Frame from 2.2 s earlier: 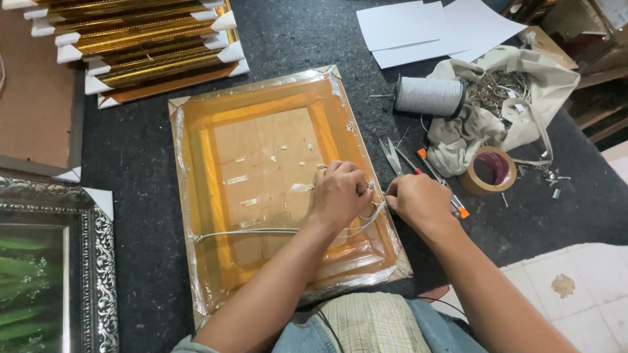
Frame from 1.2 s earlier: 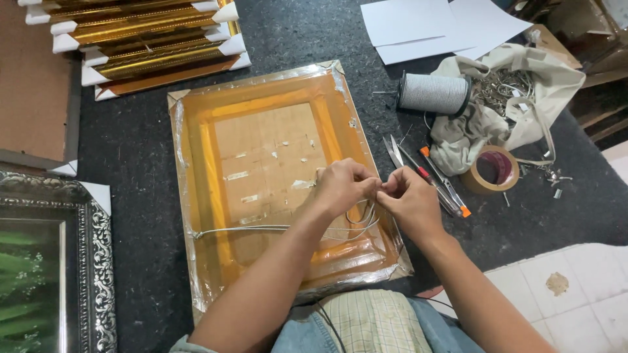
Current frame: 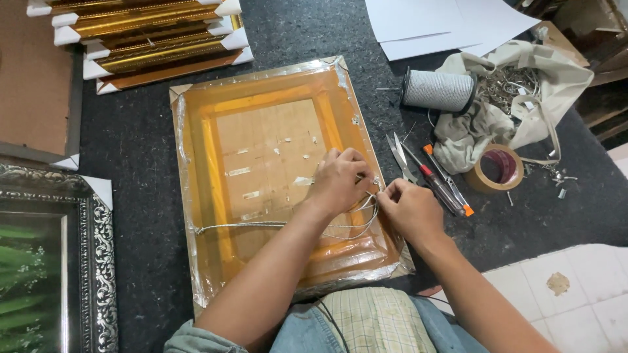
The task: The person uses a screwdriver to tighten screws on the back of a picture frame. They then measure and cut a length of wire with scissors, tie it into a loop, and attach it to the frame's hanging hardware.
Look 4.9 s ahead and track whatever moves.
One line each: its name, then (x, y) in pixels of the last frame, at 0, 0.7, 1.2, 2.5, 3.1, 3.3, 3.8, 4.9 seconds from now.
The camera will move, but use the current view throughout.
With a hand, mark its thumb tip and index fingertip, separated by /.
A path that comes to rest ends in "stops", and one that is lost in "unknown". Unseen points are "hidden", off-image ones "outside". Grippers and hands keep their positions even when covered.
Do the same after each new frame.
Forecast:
white hanging cord: (332, 227) (331, 227) (331, 227) (328, 229) (339, 228) (338, 228) (347, 229) (312, 234)
left hand: (367, 182)/(367, 180) (365, 179)/(364, 179) (368, 179)/(365, 179) (340, 167)/(345, 164) (334, 162)/(334, 162) (325, 166)/(325, 162) (372, 164)/(369, 163) (348, 243)/(336, 237)
right hand: (379, 198)/(386, 203) (374, 194)/(377, 203) (376, 190)/(376, 200) (388, 174)/(392, 172) (406, 178)/(402, 178) (404, 180)/(400, 179) (376, 170)/(370, 165) (399, 195)/(389, 189)

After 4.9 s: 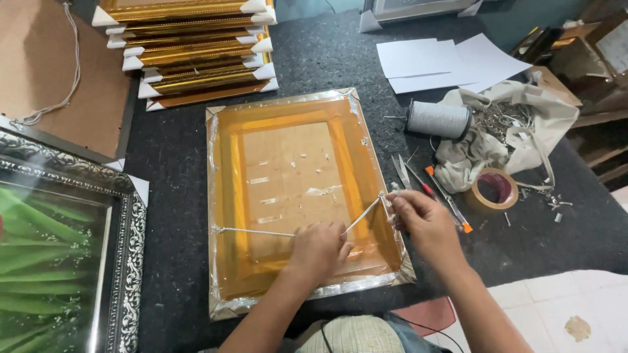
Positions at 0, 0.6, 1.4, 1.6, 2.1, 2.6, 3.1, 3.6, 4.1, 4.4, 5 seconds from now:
white hanging cord: (319, 234) (320, 229) (322, 226) (322, 226) (329, 219) (329, 226) (317, 219) (307, 217) (311, 219) (315, 223) (318, 222)
left hand: (351, 247)/(341, 241) (345, 228)/(346, 226) (351, 218)/(350, 218) (352, 219)/(352, 218) (352, 224)/(352, 215) (347, 224)/(341, 238) (360, 222)/(351, 224) (360, 214)/(364, 212) (364, 208)/(365, 204) (365, 205)/(362, 199) (373, 199)/(372, 190)
right hand: (396, 200)/(388, 196) (363, 225)/(348, 217) (358, 221)/(353, 214) (356, 222)/(352, 214) (416, 193)/(410, 180) (424, 178)/(424, 168) (392, 198)/(387, 189) (371, 210)/(366, 206) (371, 205)/(363, 199) (381, 209)/(367, 181) (383, 206)/(381, 179)

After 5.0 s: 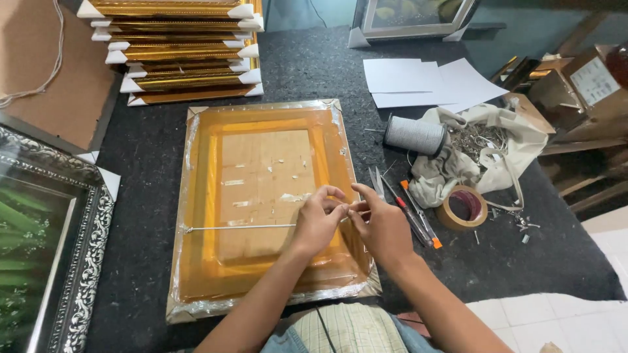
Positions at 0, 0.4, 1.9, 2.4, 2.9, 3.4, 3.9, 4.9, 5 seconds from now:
white hanging cord: (286, 226) (283, 219) (275, 208) (276, 220) (278, 224) (277, 214) (279, 212) stops
left hand: (343, 206)/(343, 197) (351, 211)/(357, 207) (330, 196)/(333, 197) (336, 204)/(333, 197) (341, 203)/(331, 196) (344, 203)/(341, 198) (356, 207)/(357, 201) (357, 199)/(360, 196) (358, 199)/(361, 196)
right hand: (352, 214)/(351, 187) (363, 207)/(362, 203) (340, 207)/(336, 204) (347, 204)/(339, 197) (353, 205)/(357, 184) (355, 208)/(365, 202) (364, 205)/(353, 197) (386, 206)/(394, 214) (384, 226)/(398, 222)

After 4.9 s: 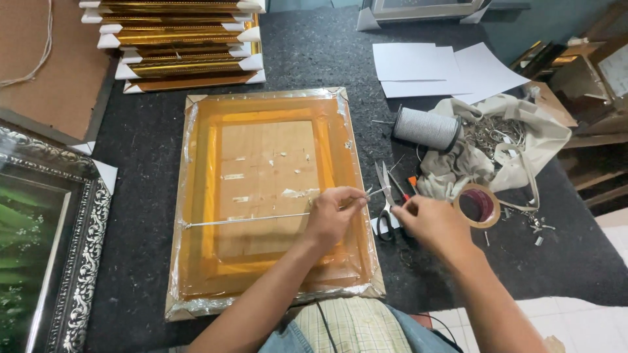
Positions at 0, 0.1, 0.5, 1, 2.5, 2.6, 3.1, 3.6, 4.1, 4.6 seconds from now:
black-handled scissors: (388, 199) (388, 199) (391, 206) (388, 217) (391, 221) (390, 222) (386, 214) (386, 214) (389, 220) (387, 220)
right hand: (396, 209)/(405, 217) (394, 230)/(408, 225) (400, 226)/(396, 221) (375, 247)/(392, 238) (378, 245)/(402, 251) (378, 246)/(405, 252) (370, 246)/(393, 242) (373, 249)/(400, 247) (373, 246)/(399, 253) (373, 248)/(401, 254)

